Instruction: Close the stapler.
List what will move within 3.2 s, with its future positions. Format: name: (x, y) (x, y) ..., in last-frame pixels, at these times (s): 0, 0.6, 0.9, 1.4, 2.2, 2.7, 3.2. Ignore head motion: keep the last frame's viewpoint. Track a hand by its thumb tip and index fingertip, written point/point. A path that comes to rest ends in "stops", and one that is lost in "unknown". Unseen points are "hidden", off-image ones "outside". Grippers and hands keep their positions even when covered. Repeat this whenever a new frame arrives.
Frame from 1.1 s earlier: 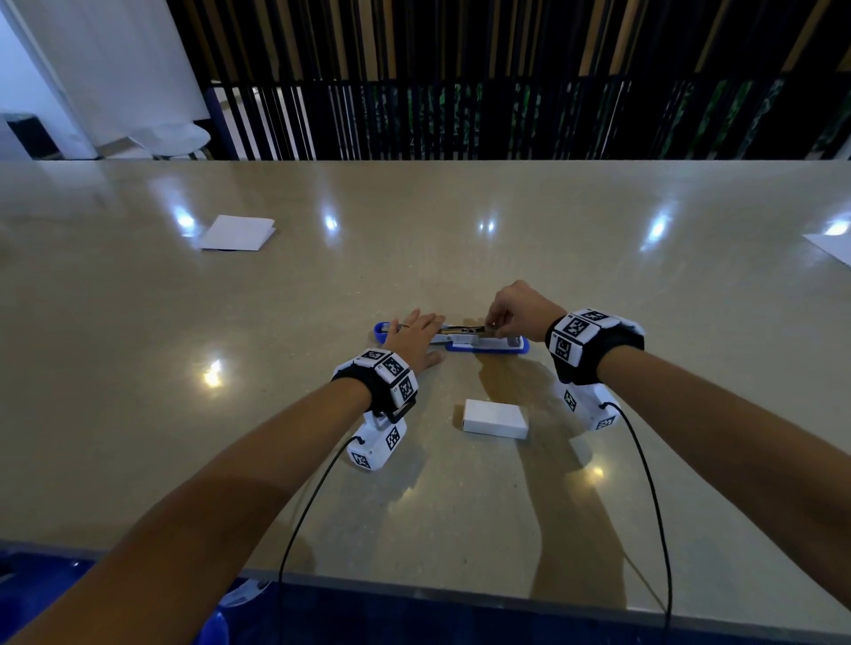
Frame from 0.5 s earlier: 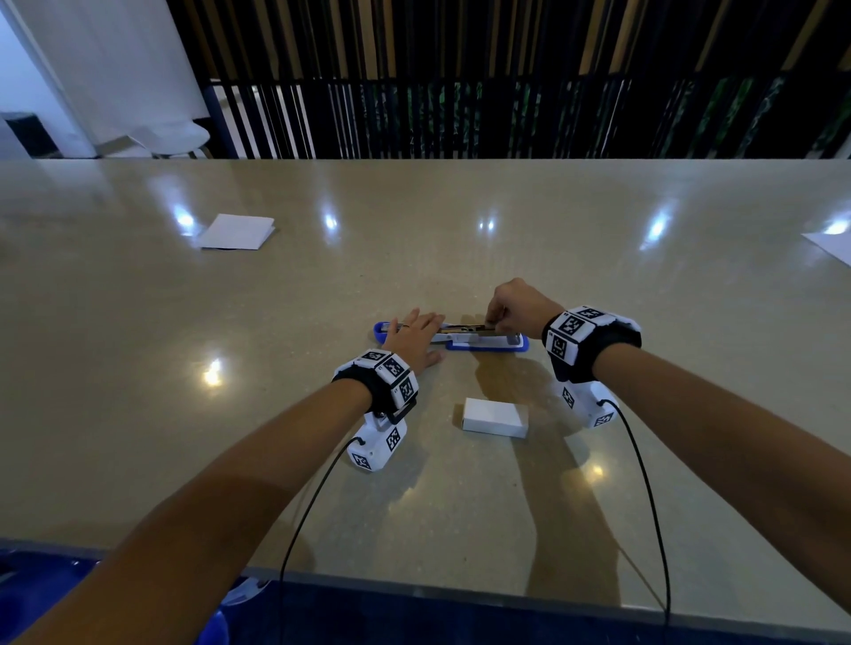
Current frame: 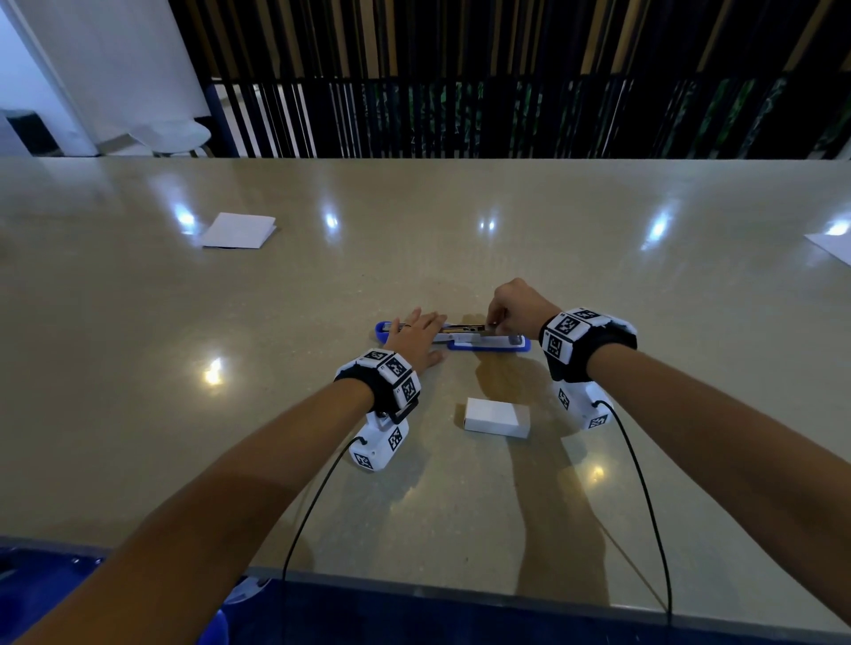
blue and white stapler: (477, 339) (481, 338) (479, 336) (496, 338) stops
small white box: (497, 418) (497, 418) (497, 418) (497, 418) (497, 418) (499, 417) (490, 386)
left hand: (443, 351)/(443, 314) (409, 342)/(402, 325) (408, 320)/(397, 297) (494, 333)/(504, 315) (481, 332)/(495, 318) (509, 429)/(507, 396) (493, 401)/(492, 382)
right hand: (498, 330)/(490, 326) (520, 337)/(520, 327) (517, 337)/(519, 328) (543, 330)/(527, 308) (519, 330)/(519, 325) (517, 332)/(506, 322) (520, 337)/(509, 325)

